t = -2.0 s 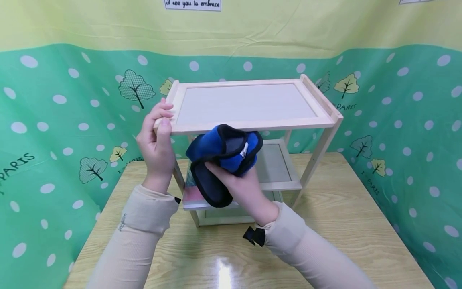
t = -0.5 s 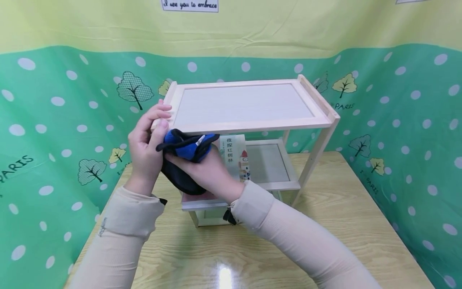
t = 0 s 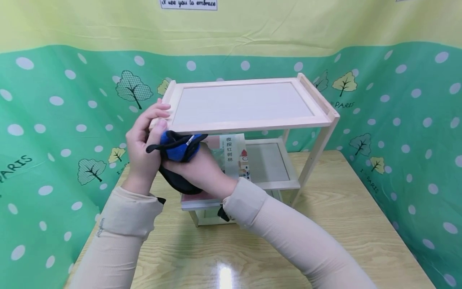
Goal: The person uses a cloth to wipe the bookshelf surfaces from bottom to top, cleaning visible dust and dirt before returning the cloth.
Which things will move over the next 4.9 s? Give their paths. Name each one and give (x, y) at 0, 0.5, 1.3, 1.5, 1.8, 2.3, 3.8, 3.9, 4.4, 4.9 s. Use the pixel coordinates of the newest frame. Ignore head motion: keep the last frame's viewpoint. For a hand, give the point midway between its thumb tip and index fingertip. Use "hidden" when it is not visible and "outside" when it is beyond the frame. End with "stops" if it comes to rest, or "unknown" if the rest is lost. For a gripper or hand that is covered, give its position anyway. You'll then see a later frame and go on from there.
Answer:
blue and black cloth: (179, 157) (177, 157) (179, 167) (179, 167) (180, 168) (180, 167) (175, 167) (174, 167) (172, 170) (174, 172)
right hand: (160, 147) (161, 146) (165, 169) (165, 170) (165, 171) (163, 170) (176, 144) (175, 144) (172, 150) (178, 169)

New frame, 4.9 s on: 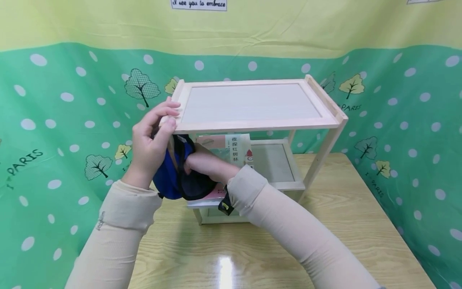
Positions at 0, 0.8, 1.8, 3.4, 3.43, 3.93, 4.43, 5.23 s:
blue and black cloth: (180, 170) (192, 164) (218, 171) hidden hidden (217, 249) (218, 239) (219, 227)
right hand: (184, 167) (186, 160) (216, 167) unknown

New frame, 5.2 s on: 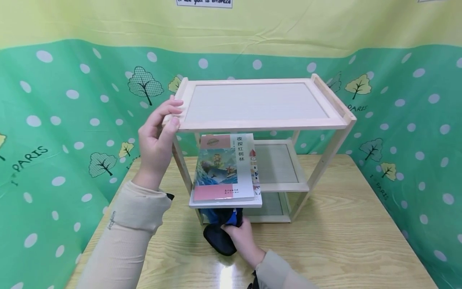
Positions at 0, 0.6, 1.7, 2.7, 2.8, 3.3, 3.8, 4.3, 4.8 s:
blue and black cloth: (221, 227) (215, 223) (194, 214) (188, 211) (188, 212) (194, 217) stops
right hand: (220, 225) (211, 214) (194, 201) (193, 200) (194, 200) (198, 206) (199, 210) (199, 209) (199, 204)

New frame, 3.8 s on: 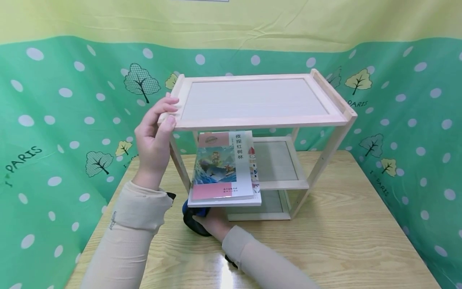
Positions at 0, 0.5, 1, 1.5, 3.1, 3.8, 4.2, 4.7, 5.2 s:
right hand: (198, 208) (198, 208) (198, 203) (196, 201) (193, 196) (198, 204) stops

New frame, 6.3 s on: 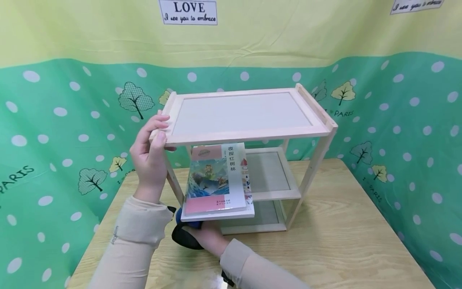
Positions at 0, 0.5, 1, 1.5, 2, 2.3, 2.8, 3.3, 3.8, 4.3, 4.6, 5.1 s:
blue and black cloth: (186, 230) (190, 233) (190, 233) (189, 230) (193, 230) (196, 232) (201, 234) (207, 235) (216, 237) (230, 238) (237, 236) (246, 237)

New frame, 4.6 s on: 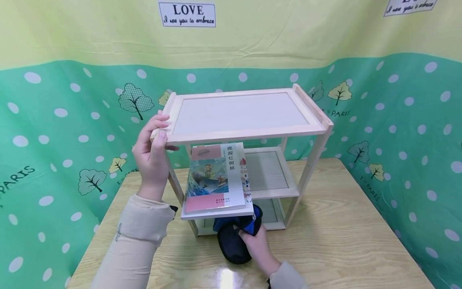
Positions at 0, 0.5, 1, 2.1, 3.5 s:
blue and black cloth: (236, 234) (245, 235) (264, 242) (309, 251) (320, 240)
right hand: (235, 226) (245, 229) (268, 236) (313, 239) (328, 225)

